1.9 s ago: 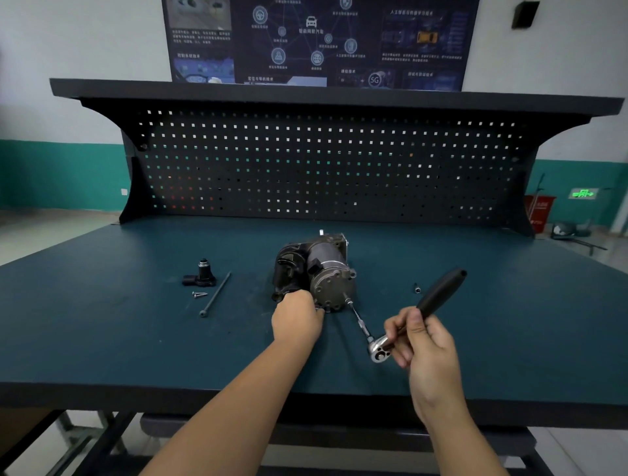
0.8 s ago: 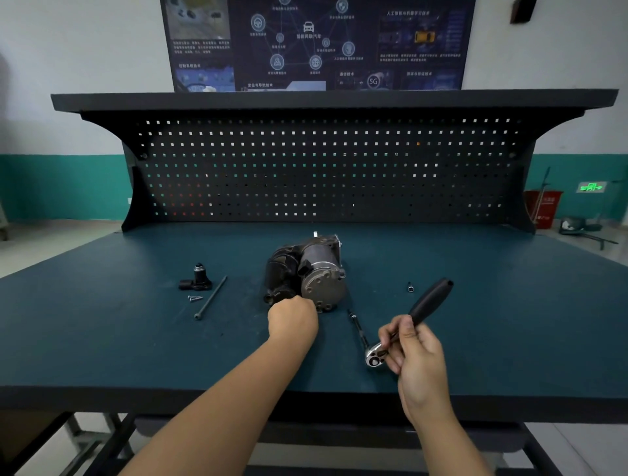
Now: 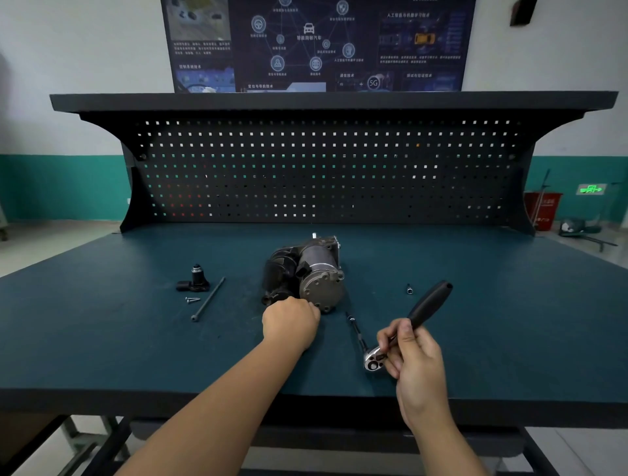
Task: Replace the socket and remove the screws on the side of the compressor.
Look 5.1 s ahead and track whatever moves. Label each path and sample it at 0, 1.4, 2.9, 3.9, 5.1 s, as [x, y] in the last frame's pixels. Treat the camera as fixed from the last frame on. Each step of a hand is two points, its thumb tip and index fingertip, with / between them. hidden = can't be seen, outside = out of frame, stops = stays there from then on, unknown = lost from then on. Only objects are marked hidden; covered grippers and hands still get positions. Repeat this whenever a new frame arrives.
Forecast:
ratchet wrench with extension: [399, 331] [398, 331] [400, 332] [398, 334] [392, 345]
long steel bolt: hidden hidden [316, 308] [306, 328] [303, 338]
left hand: [301, 308]/[297, 314] [299, 306]/[295, 315] [311, 302]/[295, 321] [315, 335]/[299, 350] [325, 356]/[301, 366]

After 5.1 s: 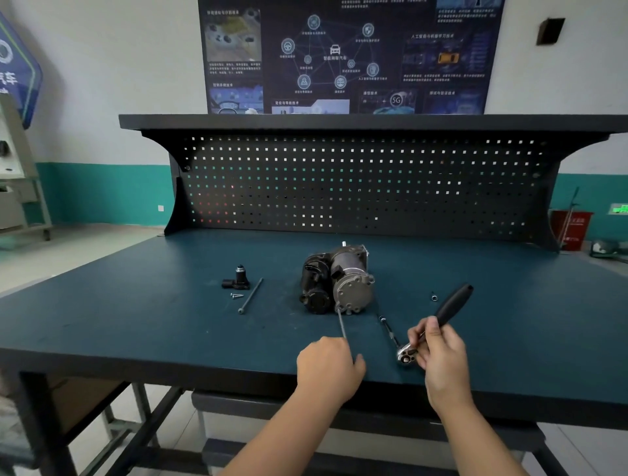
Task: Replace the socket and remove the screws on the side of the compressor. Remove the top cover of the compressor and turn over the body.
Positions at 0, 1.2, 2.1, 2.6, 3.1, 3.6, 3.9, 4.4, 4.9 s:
air compressor body: [335, 278] [335, 278] [335, 274] [335, 275] [335, 273] [336, 270] [336, 251] [320, 244] [324, 240]
ratchet wrench with extension: [428, 329] [431, 330] [405, 291] [405, 317] [397, 315] stops
long steel bolt: [342, 329] [259, 309] [254, 296] stops
round silver motor cover: [354, 292] [354, 292] [354, 292] [354, 292] [361, 290] [368, 255] [360, 231] [333, 213] [340, 205]
left hand: [360, 348]/[337, 356] [251, 314]/[246, 318] [325, 277]/[313, 259] [322, 282]/[317, 266] [331, 283]/[315, 263] [338, 246]/[327, 256] [321, 216]/[318, 241] [298, 195]/[304, 232] [327, 237]/[298, 201]
right hand: [429, 317]/[416, 330] [432, 319]/[419, 332] [396, 296]/[403, 305] [398, 321]/[401, 315] [335, 292]/[374, 268] [345, 259]/[382, 245] [345, 234]/[368, 204] [314, 228]/[336, 193] [325, 215]/[342, 189]

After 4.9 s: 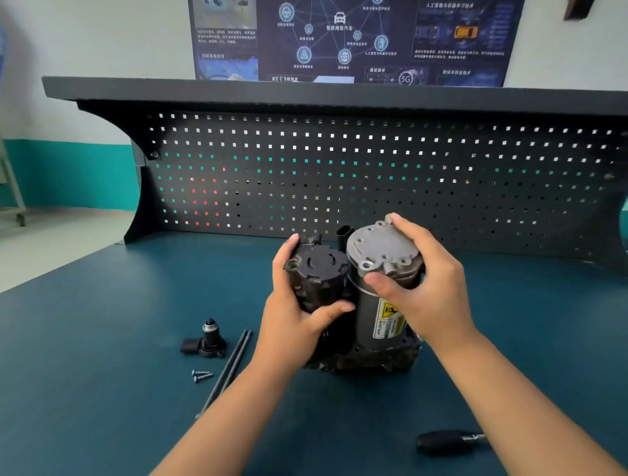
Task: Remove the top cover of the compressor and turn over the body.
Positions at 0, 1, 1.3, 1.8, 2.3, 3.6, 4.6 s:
air compressor body: [353, 312] [357, 317] [354, 320] [358, 320] [347, 321] [361, 320] [360, 325]
round silver motor cover: [385, 249] [384, 244] [381, 232] [425, 207] [461, 284] [437, 317] [437, 317]
left hand: [358, 307]/[305, 234] [355, 297]/[308, 233] [345, 299]/[301, 240] [356, 301]/[312, 236] [327, 296]/[291, 243] [351, 305]/[309, 237] [320, 281]/[303, 229]
right hand: [359, 273]/[384, 214] [366, 266]/[390, 222] [355, 263]/[387, 216] [450, 197]/[408, 197] [451, 274]/[442, 268] [462, 298]/[456, 296] [387, 351]/[407, 293]

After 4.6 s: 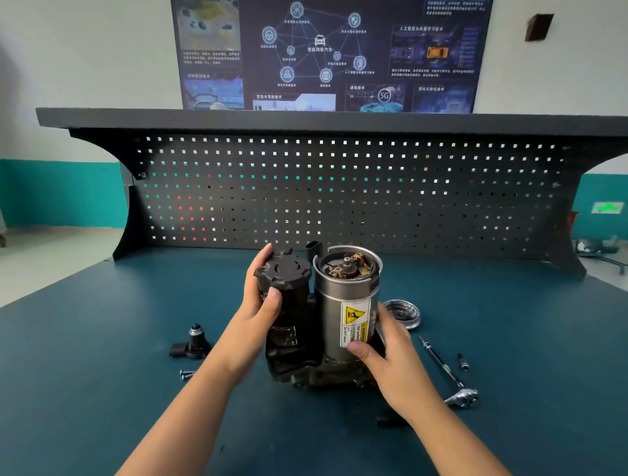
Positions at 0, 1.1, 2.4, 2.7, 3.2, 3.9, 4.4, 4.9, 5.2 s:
air compressor body: [320, 319] [345, 348] [335, 365] [332, 362] [335, 363] [345, 361] [337, 363] [349, 365] [356, 358]
ratchet wrench with extension: [447, 401] [447, 401] [510, 396] [478, 423] [493, 447] [493, 447] [493, 447] [458, 397] [579, 351]
left hand: [282, 283]/[272, 241] [362, 416]/[320, 332] [300, 405]/[282, 314] [299, 404]/[276, 317] [309, 401]/[279, 316] [307, 342]/[297, 303] [320, 317]/[310, 282] [344, 350]/[327, 277] [348, 348]/[325, 288]
right hand: [343, 340]/[362, 292] [384, 366]/[407, 298] [497, 373]/[479, 381] [436, 415]/[441, 412] [339, 460]/[370, 373] [362, 395]/[381, 413] [414, 342]/[390, 383] [436, 398]/[442, 399] [581, 308]/[557, 323]

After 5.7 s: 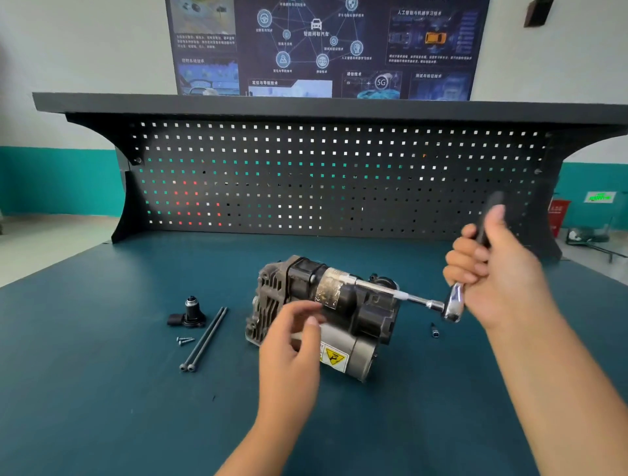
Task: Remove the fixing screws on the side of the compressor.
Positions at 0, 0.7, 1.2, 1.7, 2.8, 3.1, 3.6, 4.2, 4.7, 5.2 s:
air compressor body: [322, 312] [322, 312] [322, 312] [313, 306] [301, 299] [302, 298] [305, 306] [303, 306] [299, 305] [294, 299]
ratchet wrench with extension: [471, 261] [440, 272] [441, 269] [444, 267] [437, 315] [432, 318] [433, 290] [442, 280] [438, 261] [399, 361]
left hand: [312, 315]/[328, 307] [345, 299]/[353, 295] [405, 322]/[408, 296] [405, 315]/[398, 300] [409, 324]/[398, 294] [411, 305]/[401, 287] [412, 278]/[388, 289] [412, 276]/[389, 295] [404, 289]/[389, 295] [397, 295]/[377, 296]
right hand: [496, 200]/[469, 229] [458, 224]/[439, 249] [463, 227]/[442, 247] [466, 217]/[445, 246] [428, 297]/[430, 321] [431, 311]/[415, 314] [445, 272]/[422, 288] [447, 245]/[439, 248] [469, 168]/[458, 215] [376, 371]/[392, 365]

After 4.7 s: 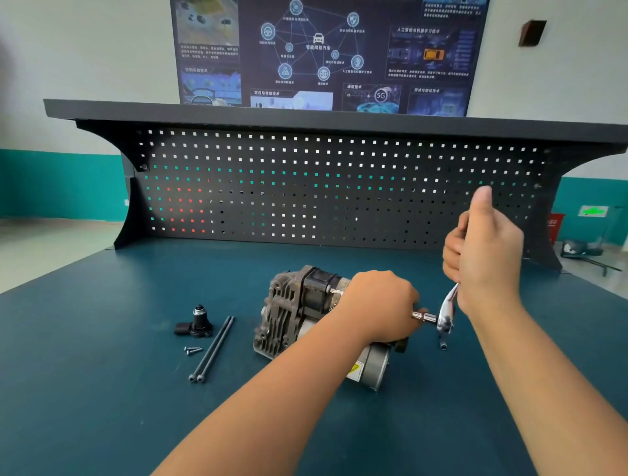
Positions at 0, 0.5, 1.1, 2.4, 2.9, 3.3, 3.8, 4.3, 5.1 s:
ratchet wrench with extension: [459, 275] [442, 371] [469, 275] [431, 385] [453, 292] [464, 264] [485, 308] [460, 293] [449, 308]
left hand: [417, 301]/[401, 306] [410, 307]/[391, 308] [417, 300]/[397, 308] [411, 305]/[395, 314] [421, 296]/[397, 307] [415, 301]/[393, 311] [423, 301]/[399, 306] [453, 323]/[418, 298] [429, 308]/[408, 304]
right hand: [485, 184]/[474, 229] [410, 385]/[418, 379] [486, 196]/[467, 251] [373, 394]/[416, 410] [429, 272]/[435, 284] [448, 251]/[454, 215] [471, 304]/[448, 306] [459, 263]/[453, 283] [444, 281]/[442, 295]

